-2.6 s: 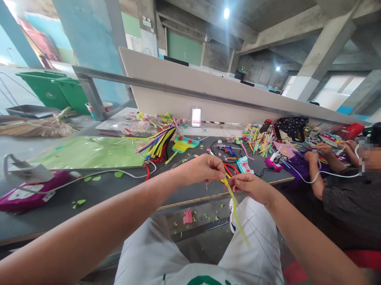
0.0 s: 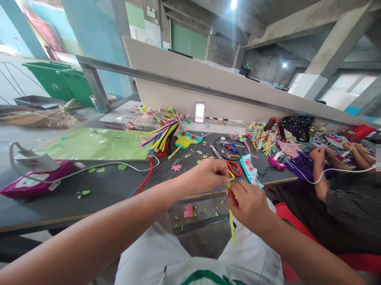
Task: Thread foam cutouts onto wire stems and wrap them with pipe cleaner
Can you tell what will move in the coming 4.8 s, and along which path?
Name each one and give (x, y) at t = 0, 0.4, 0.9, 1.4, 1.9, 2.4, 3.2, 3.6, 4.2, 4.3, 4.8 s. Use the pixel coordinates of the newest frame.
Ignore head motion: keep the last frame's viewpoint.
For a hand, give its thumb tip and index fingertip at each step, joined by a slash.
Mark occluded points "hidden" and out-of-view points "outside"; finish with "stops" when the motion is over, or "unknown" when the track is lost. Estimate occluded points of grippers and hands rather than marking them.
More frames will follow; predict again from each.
yellow pipe cleaner on wire stems: (229, 190) (224, 191) (223, 195) (222, 200) (219, 176) (221, 195) (213, 181) (213, 199) (214, 183) (214, 193) (213, 197)
left hand: (226, 181)/(225, 183) (226, 180)/(221, 181) (223, 187)/(219, 187) (222, 191)/(218, 191) (216, 174)/(212, 175) (217, 182)/(212, 181) (212, 175)/(208, 175) (214, 184)/(210, 183) (210, 180)/(209, 181) (210, 180)/(208, 180) (210, 181)/(205, 181)
right hand: (231, 192)/(232, 198) (229, 186)/(218, 197) (227, 201)/(220, 204) (228, 198)/(222, 199) (220, 183)/(219, 188) (224, 191)/(217, 198) (214, 186)/(214, 190) (216, 196)/(209, 203) (215, 187)/(215, 189) (215, 189)/(217, 195) (218, 197)/(209, 196)

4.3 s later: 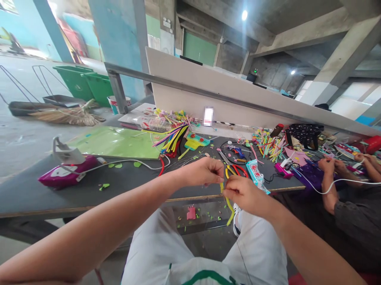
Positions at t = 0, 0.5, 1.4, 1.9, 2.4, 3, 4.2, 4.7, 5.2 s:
yellow pipe cleaner on wire stems: (224, 194) (225, 196) (223, 197) (226, 195) (217, 171) (217, 164) (213, 155) (221, 156) (223, 155)
left hand: (222, 181)/(220, 181) (223, 182)/(218, 181) (224, 184)/(218, 183) (228, 185)/(222, 184) (214, 155)/(212, 155) (215, 152)/(215, 151) (215, 141)/(213, 141) (220, 135)/(220, 139) (221, 140)/(223, 140)
right hand: (225, 190)/(226, 196) (230, 197)/(221, 196) (224, 200)/(218, 207) (229, 203)/(222, 209) (222, 154)/(216, 148) (207, 155)/(207, 151) (218, 143)/(215, 143) (220, 148)/(218, 150) (223, 149)/(221, 150)

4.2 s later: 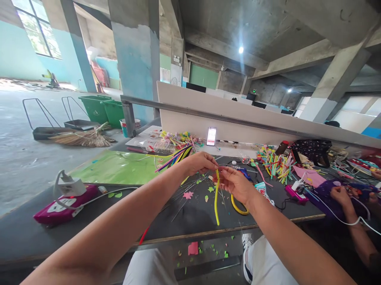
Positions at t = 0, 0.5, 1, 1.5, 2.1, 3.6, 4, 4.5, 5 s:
yellow pipe cleaner on wire stems: (218, 184) (226, 184) (228, 182) (230, 183) (218, 185) (226, 190) (233, 198) (237, 205) (232, 216)
left hand: (220, 169)/(218, 168) (225, 161)/(225, 165) (226, 166)/(228, 164) (224, 176)/(224, 174) (222, 190)/(220, 196) (229, 196)/(225, 196) (229, 212)/(231, 217) (228, 220)/(233, 222) (232, 221)/(228, 232)
right hand: (223, 172)/(220, 171) (225, 176)/(223, 176) (229, 176)/(226, 176) (233, 178)/(231, 177) (245, 186)/(248, 175) (226, 199)/(226, 203) (232, 202)/(233, 206) (234, 209)/(237, 217) (231, 215)/(233, 222)

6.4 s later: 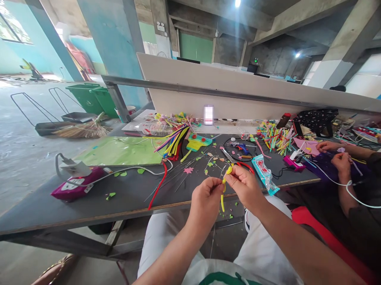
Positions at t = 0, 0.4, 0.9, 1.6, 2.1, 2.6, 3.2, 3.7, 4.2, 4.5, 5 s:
left hand: (223, 186)/(224, 188) (227, 187)/(226, 195) (221, 187)/(221, 189) (224, 189)/(222, 194) (221, 193)/(223, 191) (212, 189)/(215, 183) (222, 195)/(226, 186) (221, 188)/(220, 197) (220, 192)/(222, 186) (220, 186)/(222, 183) (219, 184)/(221, 188)
right hand: (226, 175)/(227, 181) (227, 176)/(228, 182) (225, 173)/(228, 180) (223, 180)/(225, 185) (228, 178)/(233, 185) (231, 176)/(233, 182) (227, 177)/(230, 185) (225, 182)/(230, 189) (227, 172)/(229, 180) stops

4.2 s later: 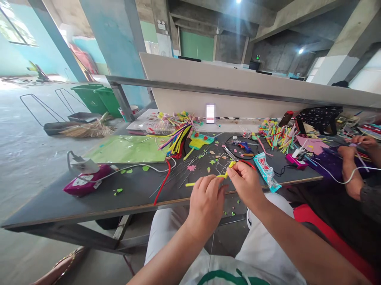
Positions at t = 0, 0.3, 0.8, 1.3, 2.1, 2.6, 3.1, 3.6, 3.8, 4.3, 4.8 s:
yellow pipe cleaner on wire stems: (226, 176) (226, 174) (225, 174) (228, 179) (229, 181) (229, 183) (228, 178) (223, 164) (227, 166) (233, 170) (240, 182)
left hand: (223, 188)/(225, 182) (222, 182)/(224, 179) (222, 180)/(224, 184) (230, 181)/(227, 187) (224, 184)/(225, 185) (227, 181)/(230, 181) (222, 184)/(219, 173) unknown
right hand: (229, 168)/(231, 176) (228, 168)/(231, 176) (228, 170)/(230, 177) (229, 168)/(230, 174) (228, 174)/(229, 179) (230, 174)/(231, 180) (231, 173)/(231, 178) (224, 178)/(226, 164) (226, 174)/(227, 164) (233, 177)/(232, 175) (241, 184)/(238, 185)

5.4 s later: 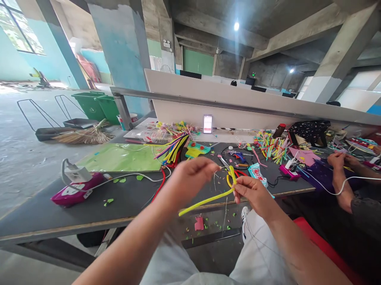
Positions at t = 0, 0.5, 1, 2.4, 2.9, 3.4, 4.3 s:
yellow pipe cleaner on wire stems: (232, 188) (223, 198) (214, 199) (215, 202) (215, 204) (215, 213) (216, 219)
left hand: (218, 168)/(217, 172) (222, 189)/(225, 191) (221, 184)/(209, 192) (217, 189)/(213, 199) (213, 195)/(212, 203) (212, 205)/(213, 213) (218, 209)/(213, 219)
right hand: (233, 187)/(233, 192) (224, 197)/(222, 203) (217, 198)/(220, 205) (216, 208)/(217, 197) (216, 204)/(217, 212) (219, 212)/(220, 215) (217, 220)/(216, 225)

